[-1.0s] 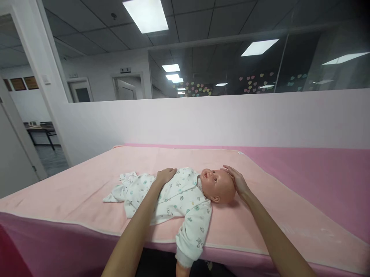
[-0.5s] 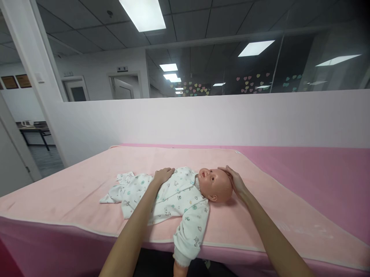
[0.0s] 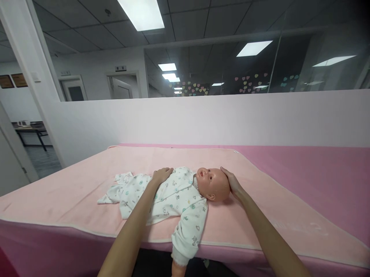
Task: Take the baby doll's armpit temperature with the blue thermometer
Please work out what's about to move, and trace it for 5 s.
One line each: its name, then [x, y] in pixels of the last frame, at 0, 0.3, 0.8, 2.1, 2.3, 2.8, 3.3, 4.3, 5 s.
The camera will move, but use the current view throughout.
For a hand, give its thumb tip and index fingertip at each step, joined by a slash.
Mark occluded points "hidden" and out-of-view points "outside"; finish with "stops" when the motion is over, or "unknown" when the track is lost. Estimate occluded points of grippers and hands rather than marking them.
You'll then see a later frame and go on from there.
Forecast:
blue-tipped thermometer: hidden hidden hidden hidden hidden [188, 167] [239, 215] [240, 220] [240, 220]
left hand: [173, 168]/[173, 173] [173, 168]/[172, 172] [173, 168]/[172, 172] [187, 180]/[186, 179] [174, 165]/[178, 171] [175, 165]/[178, 171] [194, 184]/[188, 184] [184, 175]/[186, 175] [185, 181]/[187, 177]
right hand: [221, 167]/[214, 171] [220, 168]/[215, 172] [220, 167]/[214, 172] [224, 168]/[221, 165] [207, 172]/[202, 170] [192, 167]/[189, 171] [257, 214]/[253, 214] [188, 180]/[180, 178] [187, 180]/[183, 177]

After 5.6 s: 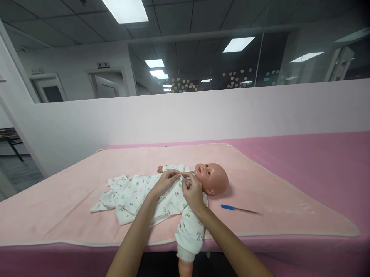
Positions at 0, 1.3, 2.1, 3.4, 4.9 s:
left hand: [182, 175]/[185, 174] [165, 184]/[170, 180] [169, 189]/[172, 184] [166, 187]/[169, 186] [153, 195]/[158, 190]
right hand: [185, 180]/[181, 176] [171, 186]/[170, 185] [175, 183]/[172, 185] [175, 183]/[172, 185] [164, 193]/[161, 188]

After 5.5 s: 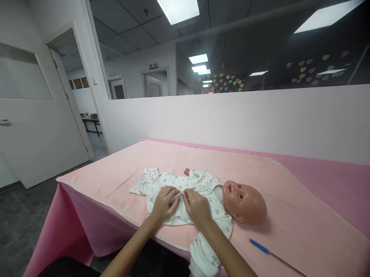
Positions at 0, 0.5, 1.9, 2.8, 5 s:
left hand: [179, 197]/[181, 195] [179, 197]/[181, 195] [177, 196]/[174, 204] [180, 201]/[176, 206] unknown
right hand: [184, 194]/[184, 197] [184, 193]/[185, 195] [186, 192]/[186, 195] [194, 193]/[189, 190] [195, 190]/[192, 190]

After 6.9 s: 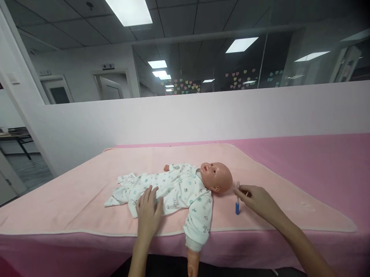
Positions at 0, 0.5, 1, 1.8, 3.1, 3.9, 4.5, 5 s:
blue-tipped thermometer: [238, 199] [242, 199] [233, 181] [217, 151] [230, 136] [227, 195] [233, 200] [231, 202]
left hand: [161, 199]/[159, 189] [161, 199]/[159, 190] [161, 199]/[159, 190] [161, 199]/[160, 190] [161, 199]/[159, 190] [160, 200]/[159, 190] [194, 176]/[196, 174] [190, 179]/[191, 175]

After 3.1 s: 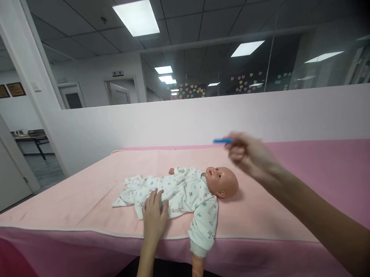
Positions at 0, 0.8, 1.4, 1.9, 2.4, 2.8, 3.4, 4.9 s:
blue-tipped thermometer: [235, 141] [233, 200] [238, 206] stops
left hand: [166, 201]/[164, 191] [165, 201]/[164, 191] [198, 179]/[201, 177] [195, 182]/[196, 178] [194, 182]/[196, 180] [184, 186]/[186, 183] [182, 186]/[185, 185] [169, 194]/[172, 192]
right hand: [220, 146]/[221, 151] [226, 189]/[226, 198] [247, 193]/[248, 197] [197, 182]/[190, 174] [199, 181]/[194, 175] [202, 182]/[197, 176] [188, 186]/[182, 184] [175, 193]/[169, 193]

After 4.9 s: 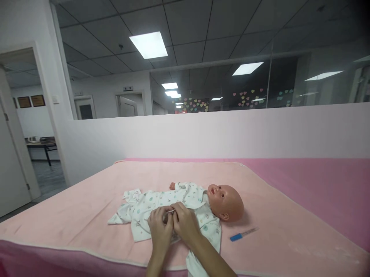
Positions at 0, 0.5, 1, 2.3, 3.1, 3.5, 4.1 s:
blue-tipped thermometer: [243, 235] [243, 235] [243, 235] [243, 235] [244, 232] [242, 219] hidden
left hand: [169, 213]/[173, 212] [170, 211]/[173, 208] [170, 211]/[174, 210] [170, 209]/[173, 209] [196, 202]/[198, 200] [185, 186]/[184, 191] [188, 183]/[190, 181]
right hand: [176, 213]/[169, 212] [176, 210]/[170, 211] [175, 211]/[172, 212] [179, 207]/[174, 207] [263, 231]/[253, 225] [264, 221]/[257, 219] [195, 183]/[194, 180]

